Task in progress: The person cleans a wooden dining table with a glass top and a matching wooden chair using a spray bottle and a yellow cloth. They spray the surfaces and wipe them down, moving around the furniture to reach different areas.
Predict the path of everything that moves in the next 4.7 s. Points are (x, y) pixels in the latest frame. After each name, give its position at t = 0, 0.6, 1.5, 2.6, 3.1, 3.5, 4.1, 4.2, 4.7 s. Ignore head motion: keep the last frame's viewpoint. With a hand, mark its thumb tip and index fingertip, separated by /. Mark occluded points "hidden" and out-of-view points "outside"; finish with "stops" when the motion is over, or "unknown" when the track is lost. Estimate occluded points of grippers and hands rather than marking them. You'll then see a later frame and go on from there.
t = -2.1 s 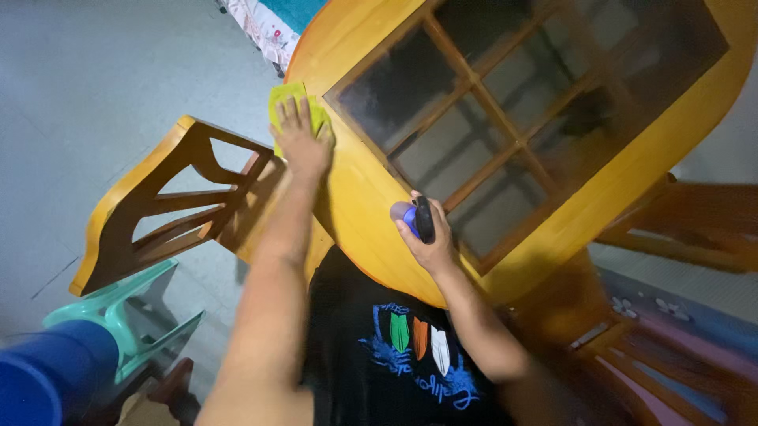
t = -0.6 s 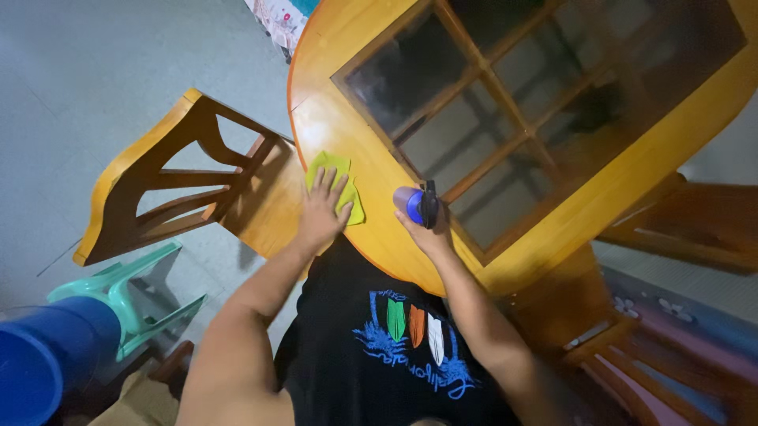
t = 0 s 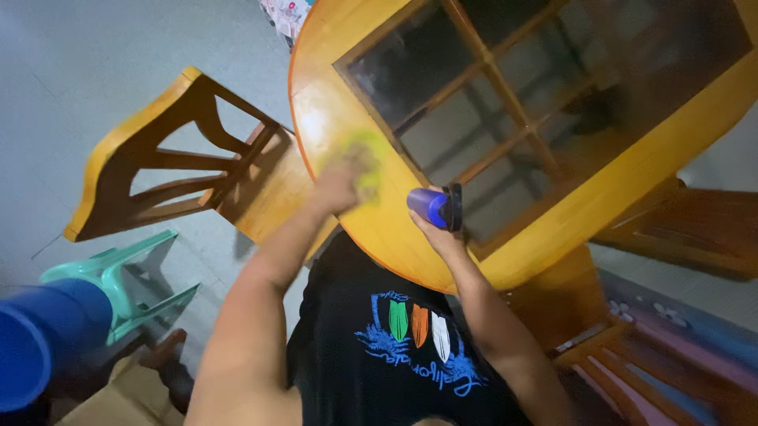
yellow cleaning cloth: (355, 163) (370, 189) (317, 177) (351, 201) (339, 215) (304, 145) (351, 167) (357, 154) (337, 186)
blue spray bottle with black trigger: (435, 207) (424, 219) (427, 217) (430, 217) (428, 214) (428, 213) (435, 215) (440, 218) (448, 219)
left hand: (370, 191)/(374, 164) (385, 204)/(382, 177) (343, 195)/(331, 166) (367, 221)/(357, 197) (357, 227)/(333, 205) (320, 153)/(292, 134) (371, 183)/(360, 155) (381, 166)/(366, 140) (355, 200)/(343, 177)
right hand: (411, 213)/(431, 189) (404, 227)/(418, 202) (409, 230)/(423, 202) (411, 230)/(426, 204) (408, 228)/(425, 200) (408, 227)/(426, 196) (414, 223)/(433, 200) (419, 225)/(438, 202) (429, 232)/(446, 208)

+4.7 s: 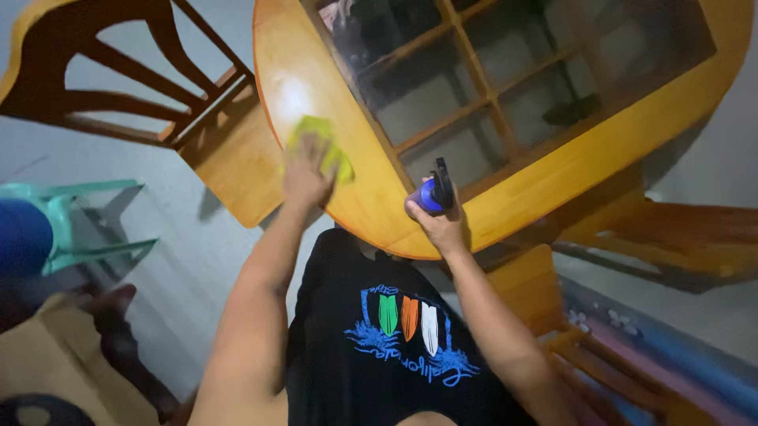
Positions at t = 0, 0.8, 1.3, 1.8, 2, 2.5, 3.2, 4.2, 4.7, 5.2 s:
yellow cleaning cloth: (320, 149) (326, 162) (340, 203) (299, 161) (304, 156) (399, 216) (388, 209) (283, 123) (321, 163) (335, 200)
blue spray bottle with black trigger: (432, 194) (441, 214) (433, 227) (412, 250) (411, 255) (431, 259) (426, 249) (432, 251) (426, 240) (429, 231)
left hand: (336, 166)/(327, 140) (348, 169)/(329, 146) (361, 214)/(350, 191) (314, 169)/(306, 145) (321, 161)/(309, 139) (403, 243)/(418, 221) (398, 230)/(408, 206) (314, 136)/(288, 108) (343, 184)/(325, 153) (353, 216)/(336, 197)
right hand: (411, 205)/(431, 184) (430, 230)/(445, 188) (421, 225)/(427, 202) (393, 231)/(401, 224) (385, 231)/(397, 229) (420, 239)/(425, 235) (419, 238)/(426, 229) (423, 242)/(429, 229) (415, 233)/(420, 220) (420, 226)/(423, 212)

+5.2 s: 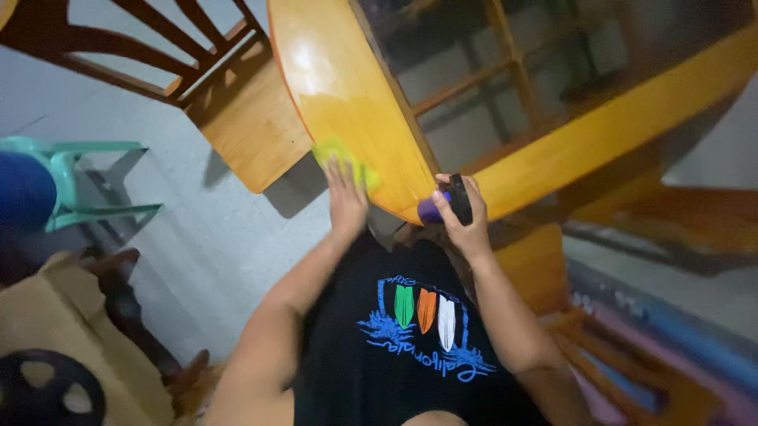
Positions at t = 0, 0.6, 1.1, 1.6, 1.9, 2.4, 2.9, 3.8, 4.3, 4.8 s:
yellow cleaning cloth: (345, 164) (330, 144) (329, 44) (390, 139) (315, 79) (358, 112) (373, 138) (379, 188) (438, 186) (523, 169)
blue spray bottle with black trigger: (442, 205) (440, 171) (461, 146) (429, 66) (388, 43) (352, 34) (322, 33) stops
left hand: (362, 183)/(346, 161) (354, 155)/(329, 125) (361, 57)/(337, 19) (404, 158)/(408, 125) (343, 96)/(318, 61) (381, 132)/(363, 113) (393, 157)/(388, 128) (400, 195)/(385, 173) (390, 188)/(389, 169) (370, 196)/(381, 175)
right hand: (436, 195)/(441, 180) (432, 160)/(433, 145) (455, 116)/(460, 102) (415, 20)/outside (365, 7)/outside (324, 45)/outside (400, 138)/(399, 119) (431, 202)/(425, 192) (406, 210)/(405, 183) (489, 164)/(515, 149)

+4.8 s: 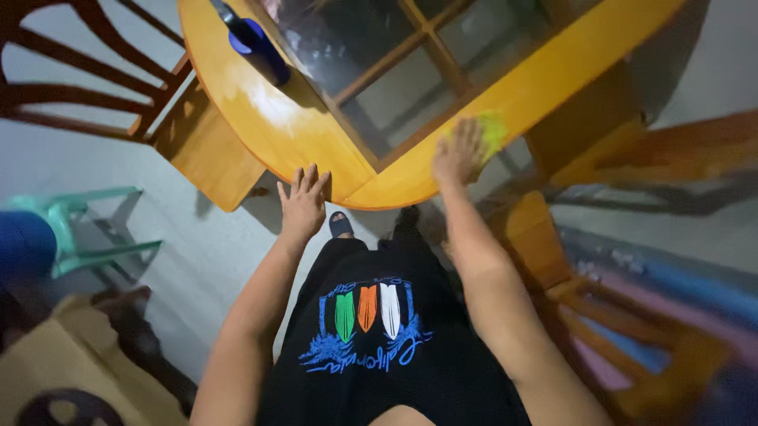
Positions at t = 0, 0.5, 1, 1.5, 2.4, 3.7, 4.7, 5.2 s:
yellow cleaning cloth: (476, 137) (422, 176) (400, 198) (461, 161) (397, 174) (490, 122) (446, 85) (448, 120)
blue spray bottle with black trigger: (255, 47) (255, 47) (255, 47) (255, 47) (255, 47) (381, 172) (332, 87) (279, 93)
left hand: (321, 197)/(326, 173) (319, 195)/(320, 176) (318, 198)/(321, 175) (322, 200)/(322, 174) (294, 115)/(240, 88) (409, 176)/(392, 167) (366, 73)/(356, 61) (291, 61)/(286, 59)
right hand: (441, 140)/(464, 119) (397, 184)/(409, 163) (412, 190)/(404, 183) (442, 162)/(472, 152) (376, 199)/(375, 169) (474, 133)/(482, 115) (422, 100)/(420, 71) (414, 137)/(419, 109)

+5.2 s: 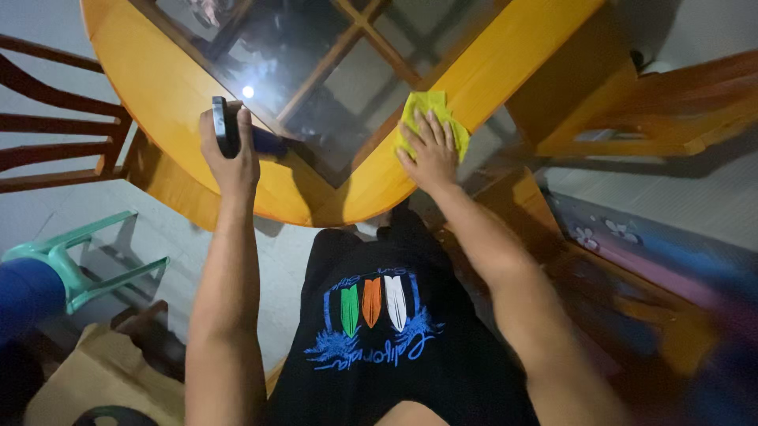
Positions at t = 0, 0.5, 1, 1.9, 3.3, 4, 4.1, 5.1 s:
yellow cleaning cloth: (431, 128) (342, 188) (365, 181) (460, 100) (370, 157) (406, 127) (368, 142) (499, 75)
blue spray bottle with black trigger: (244, 135) (239, 139) (249, 144) (300, 148) (286, 119) (286, 119) (286, 119) (331, 116)
left hand: (245, 111)/(240, 109) (264, 131)/(222, 113) (279, 144)/(238, 125) (324, 155)/(311, 150) (329, 191)/(328, 182) (295, 167)/(274, 143) (302, 164)/(264, 125) (351, 130)/(325, 98)
right hand: (397, 150)/(399, 120) (337, 222)/(326, 209) (348, 215)/(340, 195) (416, 115)/(432, 82) (339, 187)/(342, 168) (368, 136)/(386, 109) (336, 173)/(341, 156) (462, 87)/(484, 60)

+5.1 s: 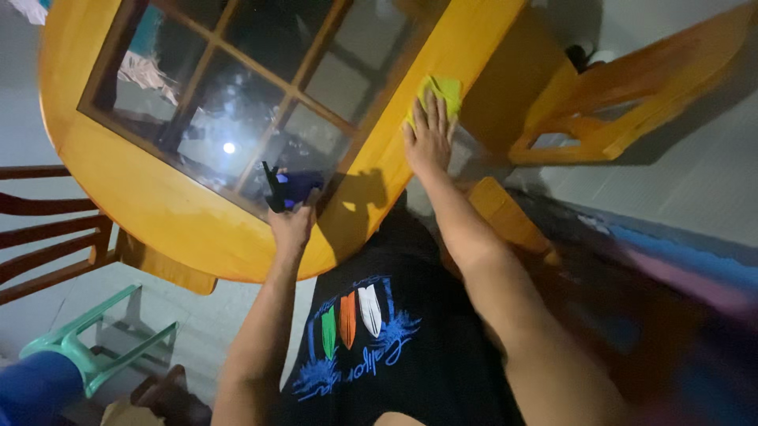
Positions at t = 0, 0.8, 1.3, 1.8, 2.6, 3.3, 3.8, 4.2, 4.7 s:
yellow cleaning cloth: (434, 105) (401, 141) (433, 87) (412, 97) (452, 90) (469, 93) (475, 86) (454, 112) (455, 117)
blue spray bottle with black trigger: (290, 188) (299, 172) (304, 144) (304, 144) (301, 173) (319, 175) (352, 149) (355, 127) (353, 129)
left hand: (315, 192)/(284, 172) (321, 184)/(301, 169) (323, 195)/(293, 171) (320, 197)/(290, 170) (321, 181)/(301, 165) (338, 184)/(333, 172) (372, 156)/(349, 139) (380, 137)/(352, 121) (403, 184)/(396, 171)
right hand: (406, 124)/(417, 96) (380, 181)/(390, 145) (402, 103)/(421, 75) (386, 114)/(377, 87) (417, 109)/(434, 81) (438, 106)/(463, 77) (439, 97)/(456, 67) (419, 139)/(428, 99) (419, 146)/(429, 114)

